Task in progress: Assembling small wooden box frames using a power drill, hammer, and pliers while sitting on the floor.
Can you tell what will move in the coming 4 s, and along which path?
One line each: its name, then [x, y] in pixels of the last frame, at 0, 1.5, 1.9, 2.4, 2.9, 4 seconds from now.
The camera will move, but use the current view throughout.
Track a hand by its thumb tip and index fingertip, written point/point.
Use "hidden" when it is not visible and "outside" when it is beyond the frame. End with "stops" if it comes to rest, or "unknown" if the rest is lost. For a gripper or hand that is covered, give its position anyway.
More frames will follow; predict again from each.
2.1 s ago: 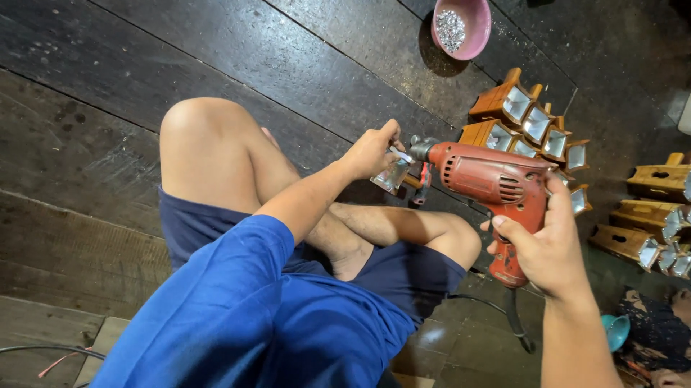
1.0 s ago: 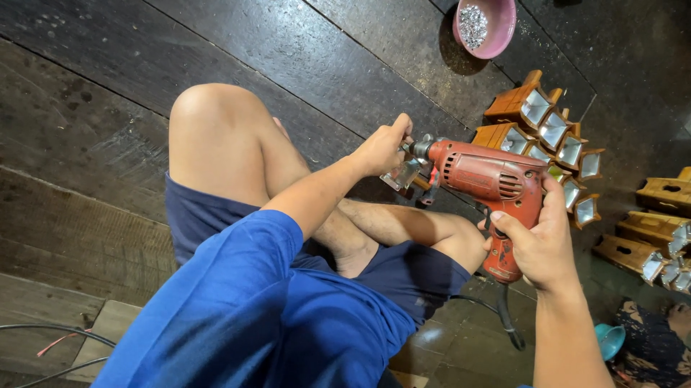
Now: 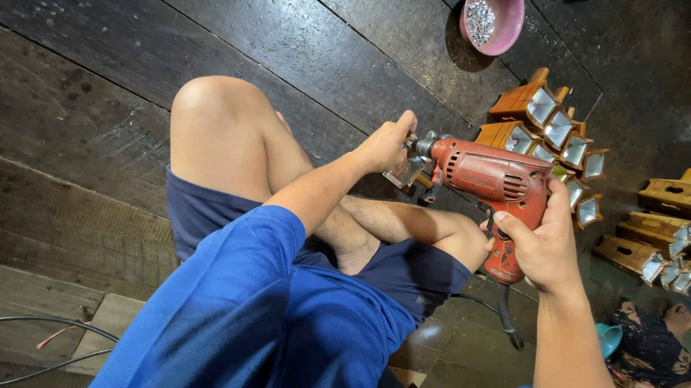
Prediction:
red power drill: [499, 181] [484, 173] [497, 179] [534, 303] [448, 304] hidden
wooden box frame with metal liner: [406, 172] [403, 172] [404, 171] [407, 162] [408, 162] [421, 153]
left hand: [405, 152]/[410, 133] [403, 151]/[409, 131] [402, 149]/[411, 131] [405, 151]/[410, 131] [408, 144]/[410, 133] [426, 133]/[417, 138]
right hand: [503, 218]/[532, 170] [492, 216]/[522, 155] [504, 222]/[532, 165] [532, 336]/[544, 311] [444, 326]/[436, 309] [479, 32]/[480, 19]

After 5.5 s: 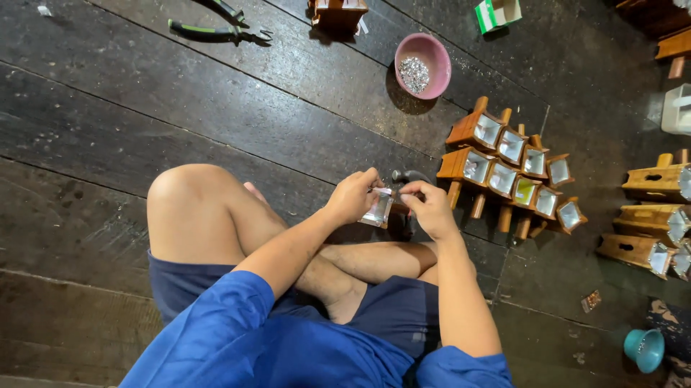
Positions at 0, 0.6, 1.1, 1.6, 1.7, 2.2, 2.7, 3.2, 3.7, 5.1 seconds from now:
claw hammer with red and black handle: [408, 192] [408, 192] [408, 192] [412, 192] [417, 186] [435, 207] [406, 207] [407, 202] [401, 201] [414, 181]
right hand: [403, 200]/[401, 193] [388, 192]/[389, 187] [387, 191]/[395, 180] [408, 206]/[416, 198] [416, 203]/[417, 201] [426, 227]/[440, 202] [406, 226]/[405, 203] [408, 219]/[402, 202] [405, 218]/[399, 203] [407, 91]/[409, 86]

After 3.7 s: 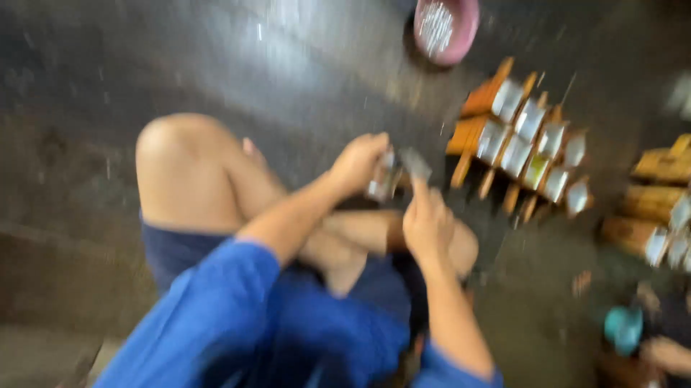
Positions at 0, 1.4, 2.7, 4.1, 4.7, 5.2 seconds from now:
claw hammer with red and black handle: [416, 178] [429, 156] stops
left hand: [387, 162]/[382, 157] [383, 161]/[379, 158] [387, 164]/[378, 161] [379, 156]/[374, 148] stops
right hand: [415, 196]/[412, 179] [435, 58]/[437, 51] [438, 57]/[443, 56] [407, 181]/[407, 176] [387, 155]/[388, 150] [384, 153]/[386, 148]

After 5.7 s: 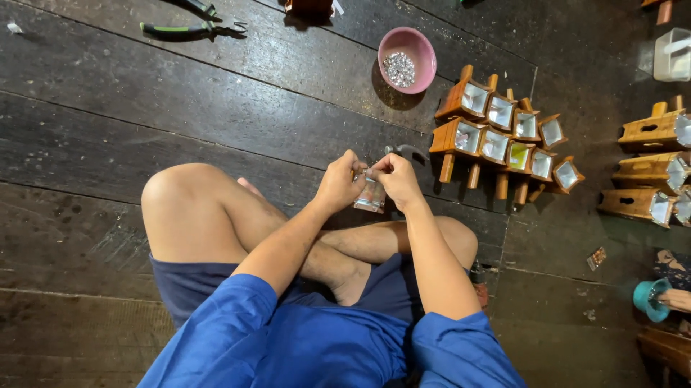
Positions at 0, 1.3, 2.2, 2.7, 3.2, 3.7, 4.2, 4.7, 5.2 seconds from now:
claw hammer with red and black handle: [402, 160] [405, 199] [389, 197] [387, 195] [418, 183] [411, 164] [402, 168] stops
wooden box frame with metal liner: [370, 194] [370, 189] [367, 193] [365, 195] [367, 189] [362, 188] [363, 182] [368, 180] [287, 81]
left hand: [362, 179]/[354, 171] [360, 178]/[353, 171] [360, 180]/[353, 174] [359, 178]/[352, 175] [360, 179]/[359, 171] [352, 177]/[346, 159] [352, 174]/[353, 161] [362, 206]/[371, 159] [302, 106]/[272, 48]
right hand: [369, 175]/[371, 170] [392, 215]/[408, 193] [384, 215]/[389, 191] [382, 215]/[387, 191] [404, 205]/[422, 174] [404, 170]/[418, 153] [375, 204]/[382, 162] [368, 202]/[384, 169] [425, 183]/[440, 164]

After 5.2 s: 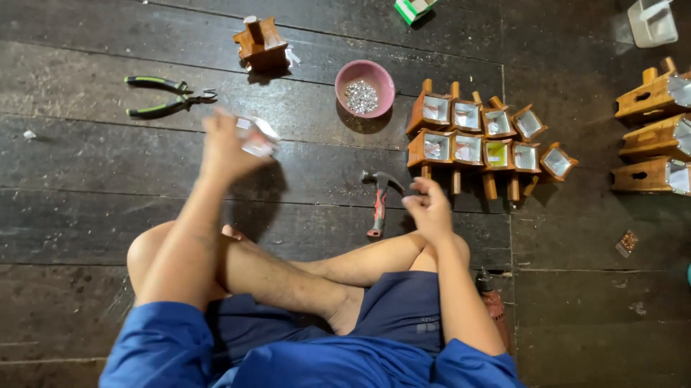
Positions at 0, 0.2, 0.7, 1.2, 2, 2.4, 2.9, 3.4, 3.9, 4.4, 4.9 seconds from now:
wooden box frame with metal liner: [256, 138] [195, 117] [193, 108] [167, 113] stops
wooden box frame with metal liner: [432, 148] [432, 148] [430, 148] [338, 193] [325, 211] [324, 208] [326, 210] [328, 212] [324, 209] [327, 211] [330, 211]
left hand: [269, 156]/[233, 115] [216, 138]/[172, 111] [233, 127]/[196, 94] [323, 188]/[326, 169] [312, 197]/[313, 192] [311, 194]/[314, 190] [315, 201]/[319, 182] [323, 197]/[324, 180] [319, 204]/[328, 184] stops
right hand: [405, 200]/[415, 180] [435, 186]/[449, 175] [417, 179]/[428, 175] [326, 233]/[331, 226] [333, 214]/[331, 203] [333, 209]/[330, 203] [331, 191]/[335, 191] [332, 196]/[331, 195] [338, 198]/[332, 190] [337, 198]/[333, 192] [337, 197]/[339, 192]

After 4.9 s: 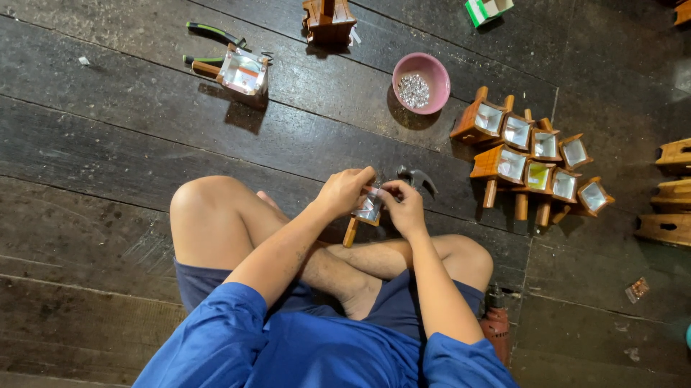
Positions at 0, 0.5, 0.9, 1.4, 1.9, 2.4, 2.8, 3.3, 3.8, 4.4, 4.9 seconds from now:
red power drill: [496, 329] [496, 329] [496, 329] [505, 337] [511, 275] [310, 175] [306, 174] [304, 175] [293, 176] [260, 166] [254, 167]
wooden box frame with metal liner: [367, 207] [370, 207] [370, 206] [369, 207] [373, 213] stops
left hand: [362, 198]/[367, 182] [371, 195]/[372, 185] [373, 197]/[374, 182] [370, 194]/[369, 181] [373, 200]/[372, 190] [377, 199]/[376, 191] stops
right hand: [377, 195]/[380, 190] [381, 193]/[381, 192] [532, 309]/[544, 311] [506, 362]/[497, 345] [582, 339]/[636, 301] [481, 249]/[500, 193] [472, 242]/[486, 192] [474, 238]/[484, 188] [466, 237]/[480, 190] [451, 236]/[457, 181] [450, 234]/[452, 178]

